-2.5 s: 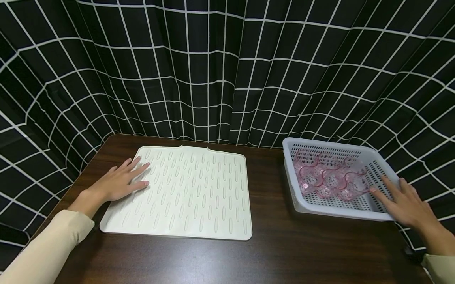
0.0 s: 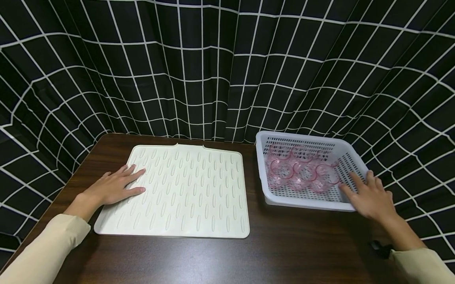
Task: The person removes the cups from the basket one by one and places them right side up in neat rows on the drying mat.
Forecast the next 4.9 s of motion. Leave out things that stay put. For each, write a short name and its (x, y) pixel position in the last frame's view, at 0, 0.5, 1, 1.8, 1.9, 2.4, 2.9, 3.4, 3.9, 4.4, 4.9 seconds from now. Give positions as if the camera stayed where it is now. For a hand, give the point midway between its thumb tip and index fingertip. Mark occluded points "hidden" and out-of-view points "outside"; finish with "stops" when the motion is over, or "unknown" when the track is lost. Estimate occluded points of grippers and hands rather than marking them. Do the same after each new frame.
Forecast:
clear pink cup: (325, 178) (325, 178) (325, 178) (325, 178) (325, 178) (325, 178) (325, 178) (325, 178) (313, 180) (311, 179) (317, 170)
right hand: (353, 177) (344, 175) (342, 174) (329, 162) (327, 163) (322, 165) (320, 167) (320, 168) (320, 173) (317, 176) (324, 164)

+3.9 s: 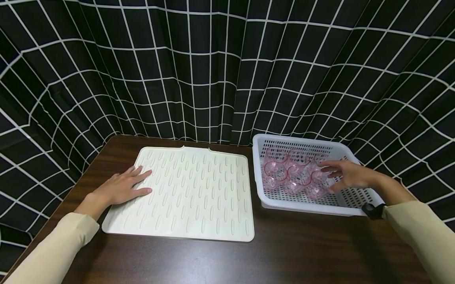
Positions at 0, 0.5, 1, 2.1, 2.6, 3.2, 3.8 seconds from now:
clear pink cup: (320, 184) (319, 183) (326, 174) (298, 148) (274, 152) (240, 181) (229, 201)
right hand: (326, 178) (323, 181) (330, 169) (307, 144) (283, 148) (246, 179) (233, 198)

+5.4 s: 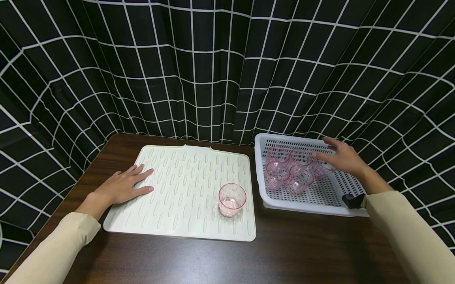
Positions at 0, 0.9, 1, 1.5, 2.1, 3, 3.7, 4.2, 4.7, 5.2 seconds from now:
clear pink cup: (322, 166) (321, 165) (321, 165) (323, 153) (310, 140) (262, 145) (234, 161) (230, 165) stops
right hand: (322, 146) (331, 160) (330, 159) (331, 144) (318, 131) (270, 139) (238, 156) (234, 159) (232, 160) (227, 156)

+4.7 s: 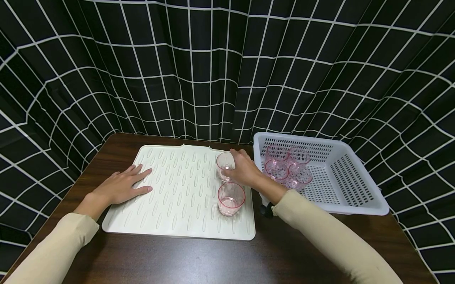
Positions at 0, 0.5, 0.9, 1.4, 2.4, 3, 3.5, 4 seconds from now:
clear pink cup: (299, 177) (299, 177) (299, 177) (299, 177) (299, 177) (299, 179) (300, 177) (302, 159)
right hand: (231, 159) (226, 155) (253, 150) (295, 157) (310, 171) (303, 175) (303, 173) (308, 151)

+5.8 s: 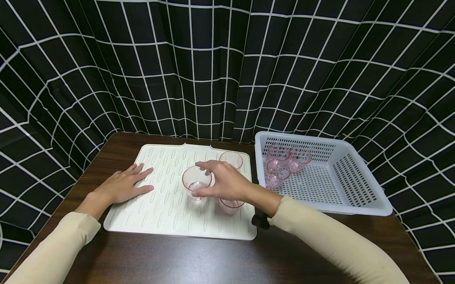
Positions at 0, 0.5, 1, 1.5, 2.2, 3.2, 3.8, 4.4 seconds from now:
clear pink cup: (197, 183) (193, 194) stops
clear pink cup: (299, 160) (299, 160) (299, 160) (299, 160) (299, 160) (299, 159) (301, 158) (304, 144)
right hand: (198, 179) (194, 190) (194, 188) (223, 155) (291, 141) (303, 156) (307, 152) (313, 136)

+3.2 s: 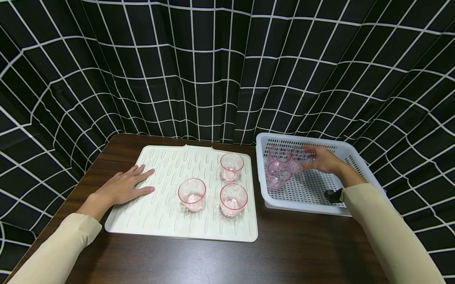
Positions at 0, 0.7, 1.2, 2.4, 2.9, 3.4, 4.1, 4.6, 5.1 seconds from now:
clear pink cup: (301, 161) (303, 160) (305, 145) (261, 134) (234, 137) (212, 144) (200, 160) stops
right hand: (304, 157) (308, 153) (314, 138) (270, 126) (241, 131) (218, 137) (205, 153) (203, 157) (203, 152)

